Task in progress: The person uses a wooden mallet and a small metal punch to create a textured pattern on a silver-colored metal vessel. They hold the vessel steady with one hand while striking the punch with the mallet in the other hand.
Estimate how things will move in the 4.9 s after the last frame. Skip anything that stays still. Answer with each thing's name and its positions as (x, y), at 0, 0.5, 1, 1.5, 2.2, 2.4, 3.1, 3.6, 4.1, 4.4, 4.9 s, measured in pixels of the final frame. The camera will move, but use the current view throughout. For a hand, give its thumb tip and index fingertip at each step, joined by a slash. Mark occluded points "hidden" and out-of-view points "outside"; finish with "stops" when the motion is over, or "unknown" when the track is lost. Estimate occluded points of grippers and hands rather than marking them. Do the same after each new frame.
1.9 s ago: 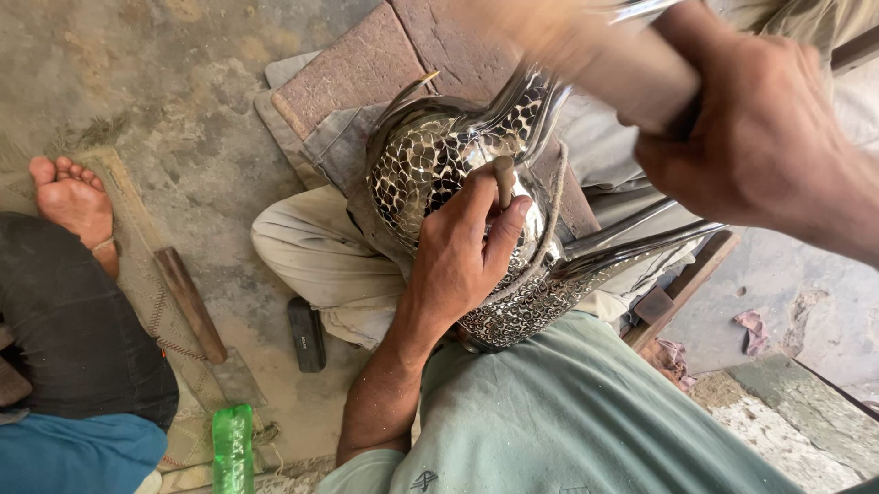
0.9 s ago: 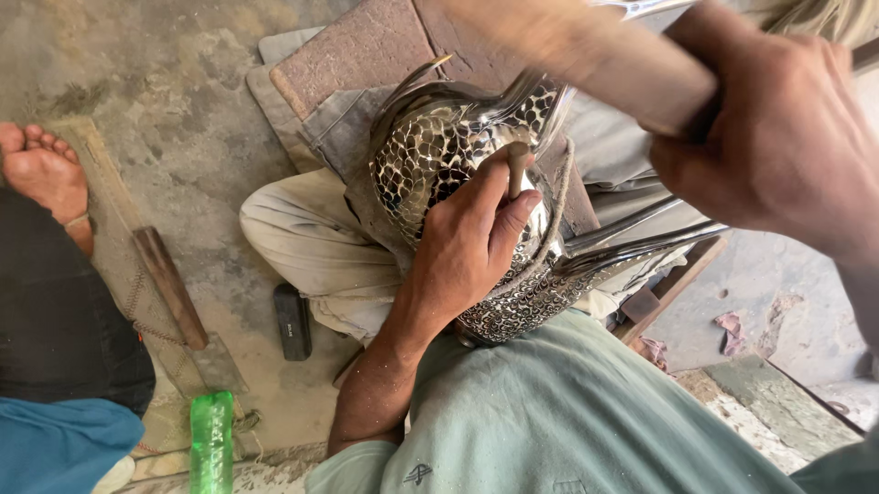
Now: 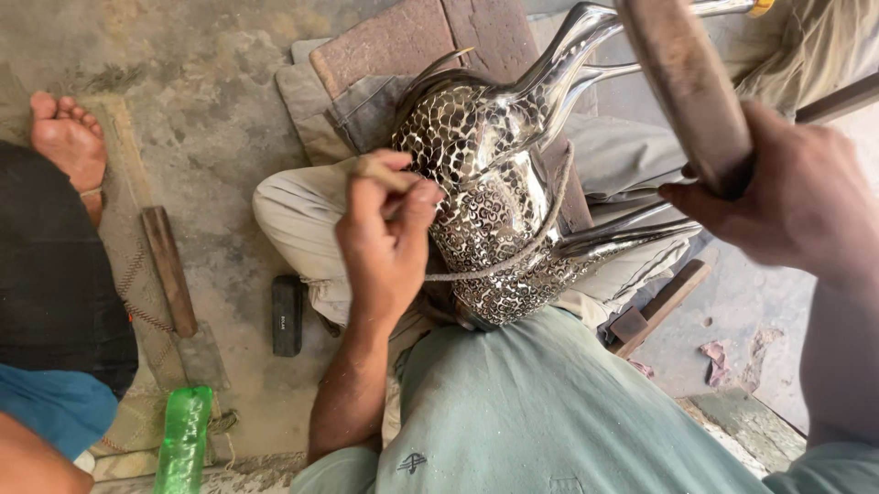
wooden mallet: (694, 96) (604, 268) (677, 225) (719, 140) (666, 153) (689, 137) (641, 177) (681, 162) (665, 176) (691, 146) (657, 149)
small metal punch: (394, 180) (347, 280) (418, 231) (545, 152) (562, 148) (565, 147) (567, 147) (573, 147) (570, 149) (548, 148) (557, 153)
silver patterned metal deer figure: (492, 203) (456, 205) stops
left hand: (427, 189)/(413, 180) (380, 280)/(360, 264) (458, 244)/(430, 218) (539, 195)/(547, 149) (525, 171)/(544, 146) (531, 175)/(545, 149) (526, 174)/(543, 156) (534, 171)/(551, 156) (534, 170)/(548, 155) (530, 190)/(533, 154) (537, 190)/(541, 157)
right hand: (678, 194)/(717, 144) (584, 317)/(607, 279) (646, 283)/(666, 245) (689, 203)/(720, 154) (681, 198)/(700, 148) (676, 203)/(698, 157) (663, 223)/(688, 179) (672, 233)/(693, 172) (684, 225)/(699, 181) (685, 209)/(719, 153) (674, 192)/(687, 147)

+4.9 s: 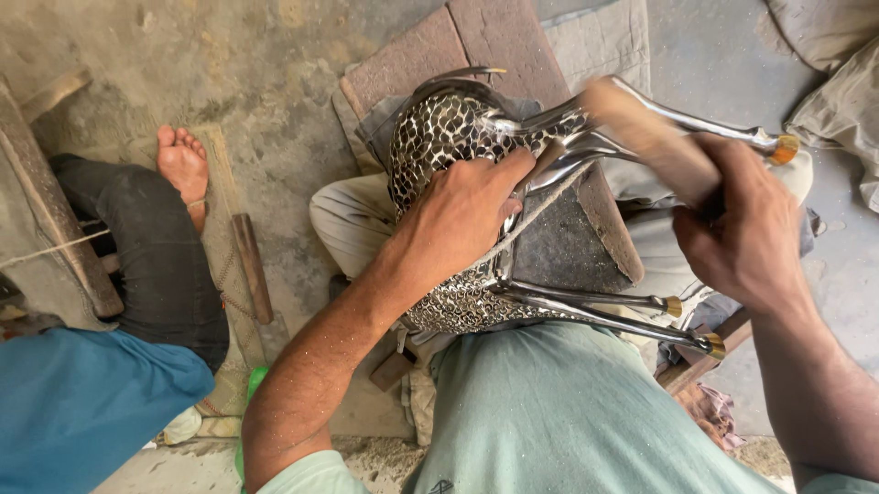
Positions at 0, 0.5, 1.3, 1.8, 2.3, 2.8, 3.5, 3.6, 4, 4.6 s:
wooden mallet: (666, 154) (715, 121) (694, 154) (776, 144) (784, 194) (778, 187) (563, 131) (522, 130) (381, 215) (408, 222)
small metal punch: (543, 163) (545, 163) (550, 165) (561, 170) (449, 177) (381, 244) (397, 242) (394, 237) hidden hidden
left hand: (524, 200)/(525, 168) (525, 202)/(526, 170) (520, 204)/(531, 174) (530, 200)/(539, 175) (473, 218)/(460, 184) (410, 258)/(382, 221) (418, 239)/(406, 224) (418, 237)/(406, 221) (428, 241)/(423, 241) (434, 243)/(432, 251)
right hand: (689, 200)/(700, 151) (680, 208)/(704, 155) (672, 242)/(695, 194) (701, 223)/(744, 184) (745, 268)/(782, 238) (737, 263)/(779, 241) (633, 170)/(606, 116) (611, 159)/(569, 104) (476, 175)/(414, 149) (517, 195)/(433, 154)

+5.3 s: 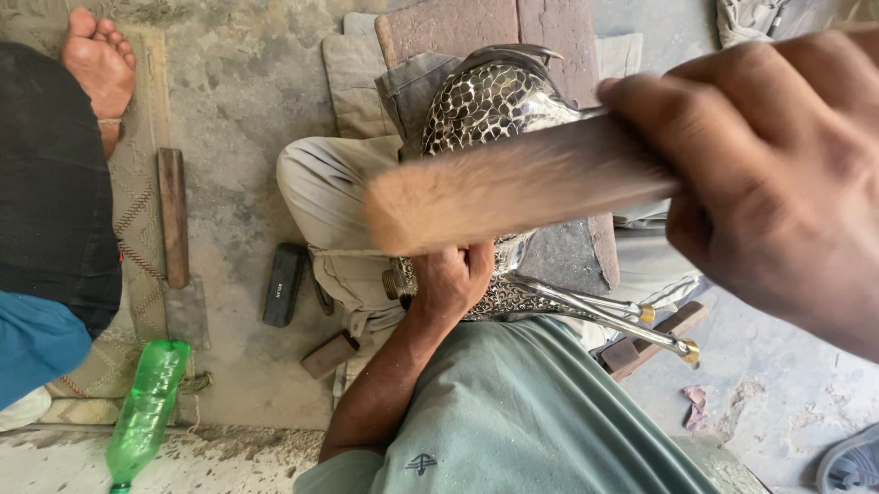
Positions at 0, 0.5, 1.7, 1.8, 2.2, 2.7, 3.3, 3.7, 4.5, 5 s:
wooden mallet: (543, 178) (539, 174) (520, 197) (528, 188) (494, 221) (524, 204) (514, 167) (506, 215) (482, 188) (539, 144)
left hand: (487, 212)/(469, 206) (487, 213)/(474, 209) (478, 221)/(474, 213) (478, 220)/(475, 214) (476, 228)/(471, 220) (460, 230)/(452, 220) (477, 226)/(468, 210) (479, 218)/(464, 207) (465, 219)/(460, 226) (478, 227)/(476, 211)
right hand: (683, 155)/(628, 88) (671, 162)/(638, 92) (612, 183)/(620, 129) (619, 187)/(627, 137) (607, 189)/(581, 120) (664, 204)/(628, 111) (622, 159)/(586, 102) (626, 171)/(583, 115) (608, 160)/(571, 113) (633, 150)/(609, 90)

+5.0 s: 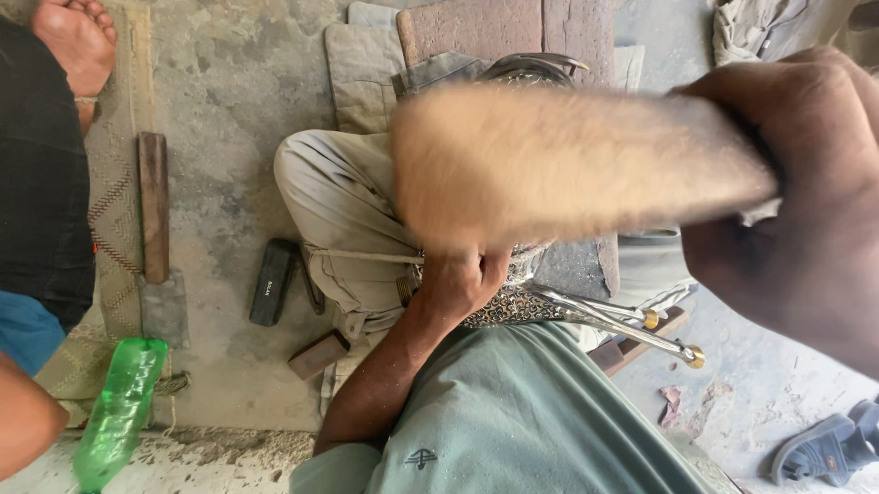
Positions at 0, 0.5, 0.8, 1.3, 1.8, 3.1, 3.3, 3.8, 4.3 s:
wooden mallet: (597, 162) (580, 206) (589, 232) (813, 167) (777, 190) (685, 211) (665, 232) (745, 244) (753, 241)
small metal punch: hidden hidden (454, 204) (594, 160) (618, 181) (626, 189) (628, 198) (455, 195) (522, 172)
left hand: (503, 236)/(502, 219) (490, 244)/(491, 229) (501, 219)/(481, 192) (594, 202)/(598, 155) (595, 208)/(610, 176) (603, 216)/(618, 185) (600, 215)/(618, 186) (490, 209)/(470, 183) (562, 188)/(523, 154)
right hand: (696, 174)/(684, 115) (692, 191)/(669, 118) (725, 218)/(703, 151) (737, 242)/(772, 209) (718, 228)/(747, 212) (714, 242)/(725, 210) (703, 269)/(712, 235) (719, 281)/(745, 268) (726, 282)/(763, 254)

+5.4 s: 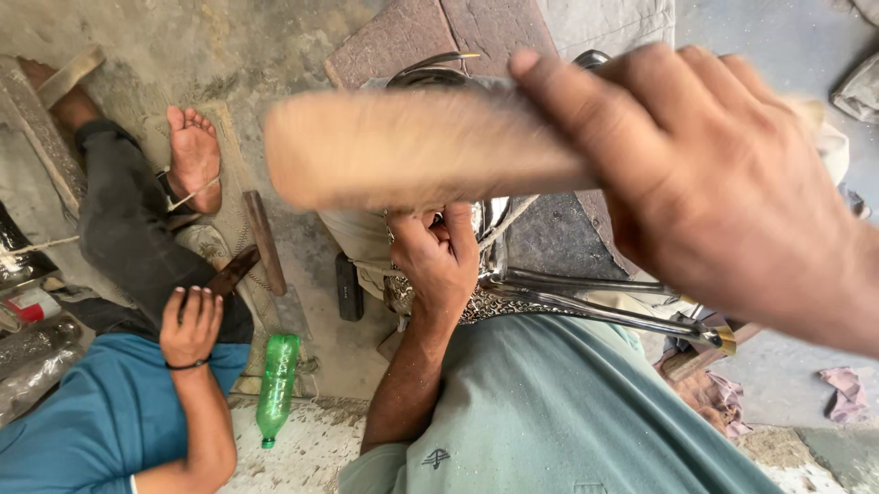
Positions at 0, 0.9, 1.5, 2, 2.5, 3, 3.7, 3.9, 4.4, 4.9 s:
wooden mallet: (474, 144) (494, 177) (452, 190) (502, 157) (586, 89) (567, 46) (499, 117) (492, 111) (500, 79) (552, 82)
small metal punch: hidden hidden hidden (438, 205) (429, 175) (434, 167) (437, 166) (438, 166) (440, 166) (419, 167)
left hand: (457, 197)/(428, 189) (452, 207)/(440, 214) (460, 204)/(445, 216) (458, 202)/(446, 204) (460, 172)/(444, 162) (460, 172)/(444, 156) (457, 175)/(445, 159) (457, 177)/(445, 166) (462, 178)/(450, 172) (445, 172)/(430, 168)
right hand: (608, 161)/(529, 84) (581, 167)/(492, 122) (567, 178)/(465, 130) (600, 165)/(514, 102) (668, 85)/(606, 39) (639, 99)/(565, 27) (635, 102)/(548, 44) (630, 113)/(533, 41) (632, 106)/(532, 49) (632, 85)/(574, 47)

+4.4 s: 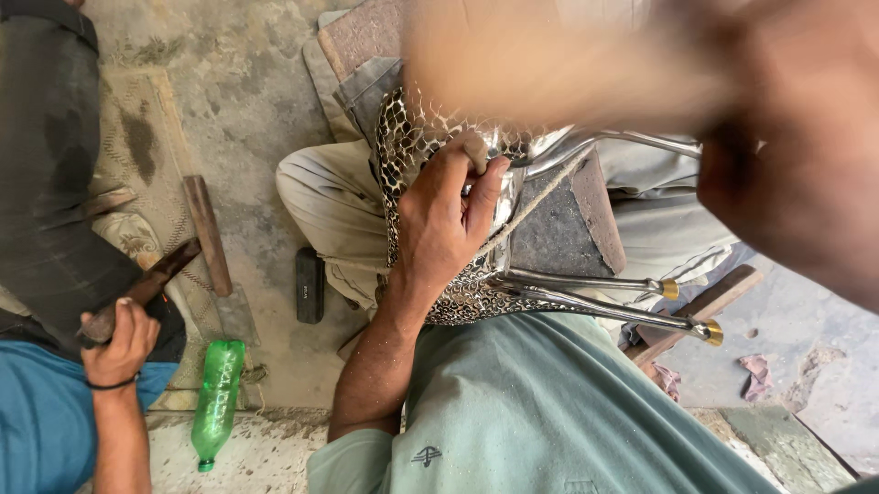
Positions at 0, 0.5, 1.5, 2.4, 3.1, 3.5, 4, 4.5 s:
wooden mallet: (591, 62) (619, 73) (539, 108) (546, 104) (569, 74) (512, 113) (499, 118) (504, 115)
small metal punch: (475, 154) (458, 153) (452, 160) (454, 159) (432, 176) hidden hidden hidden
left hand: (501, 168)/(484, 161) (487, 160)/(469, 155) (475, 163)/(461, 155) (475, 163)/(464, 144) (463, 175)/(440, 159) (461, 177)/(448, 171) (460, 178)/(446, 177) (458, 178)/(448, 166)
right hand: (725, 101)/(648, 30) (701, 84)/(655, 38) (700, 122)/(632, 24) (712, 111)/(655, 48) (696, 72)/(658, 49) (670, 107)/(610, 45) (645, 103)/(590, 40) (656, 101)/(608, 44)

